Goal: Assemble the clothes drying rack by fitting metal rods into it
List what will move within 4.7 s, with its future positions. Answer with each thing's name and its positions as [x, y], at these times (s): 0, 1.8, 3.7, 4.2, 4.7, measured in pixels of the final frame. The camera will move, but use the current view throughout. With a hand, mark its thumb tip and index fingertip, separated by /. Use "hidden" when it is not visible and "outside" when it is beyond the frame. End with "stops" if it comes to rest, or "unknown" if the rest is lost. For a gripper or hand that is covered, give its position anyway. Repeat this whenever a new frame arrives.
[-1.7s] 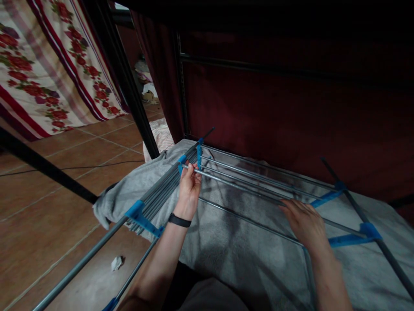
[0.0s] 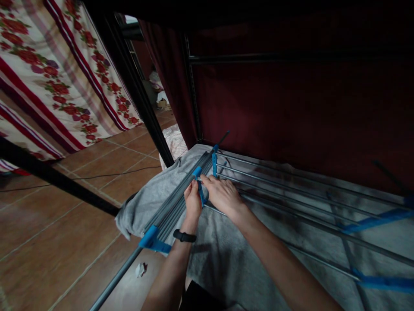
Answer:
metal drying rack with blue connectors: [272, 223] [272, 223] hidden [284, 222] [285, 222]
right hand: [208, 185]/[201, 178] [206, 184]/[203, 182] [331, 228]/[337, 234] [338, 225]/[338, 236] [338, 227]/[338, 236]

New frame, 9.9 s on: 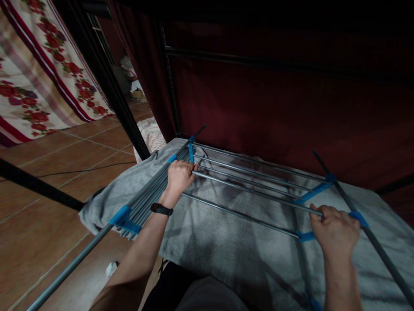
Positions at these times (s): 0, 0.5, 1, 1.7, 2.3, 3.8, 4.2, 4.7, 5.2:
left hand: [197, 166]/[192, 175] [195, 169]/[194, 172] [196, 166]/[192, 174] [195, 168]/[193, 172] [195, 168]/[193, 172] [194, 171]/[195, 167] [193, 171]/[195, 167] [192, 173]/[194, 161] [192, 173]/[193, 160]
right hand: [313, 209]/[318, 217] [313, 209]/[315, 211] [313, 207]/[318, 217] [315, 212]/[315, 208] [315, 211]/[315, 206] [314, 215]/[315, 206] [305, 219]/[332, 208] [295, 226]/[322, 219] [281, 231]/[281, 221]

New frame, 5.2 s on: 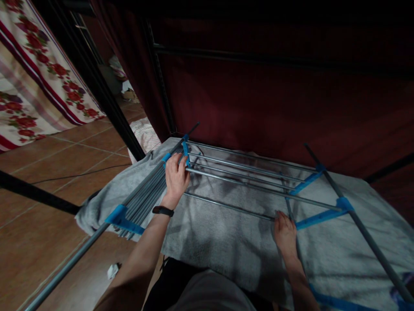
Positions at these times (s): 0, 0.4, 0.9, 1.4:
left hand: [188, 171]/[188, 157] [185, 176]/[183, 163] [171, 189]/[164, 179] [179, 195]/[178, 192]

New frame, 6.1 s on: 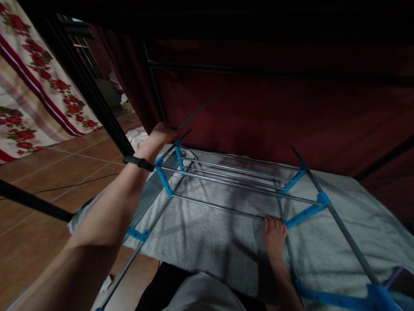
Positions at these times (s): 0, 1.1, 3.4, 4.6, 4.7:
silver metal rod: [177, 129] [230, 238] [225, 226] stops
left hand: [182, 127]/[175, 136] [207, 238]/[206, 237] [180, 218]/[184, 214] stops
right hand: [267, 223]/[266, 218] [267, 224]/[267, 217] [282, 234]/[280, 233] unknown

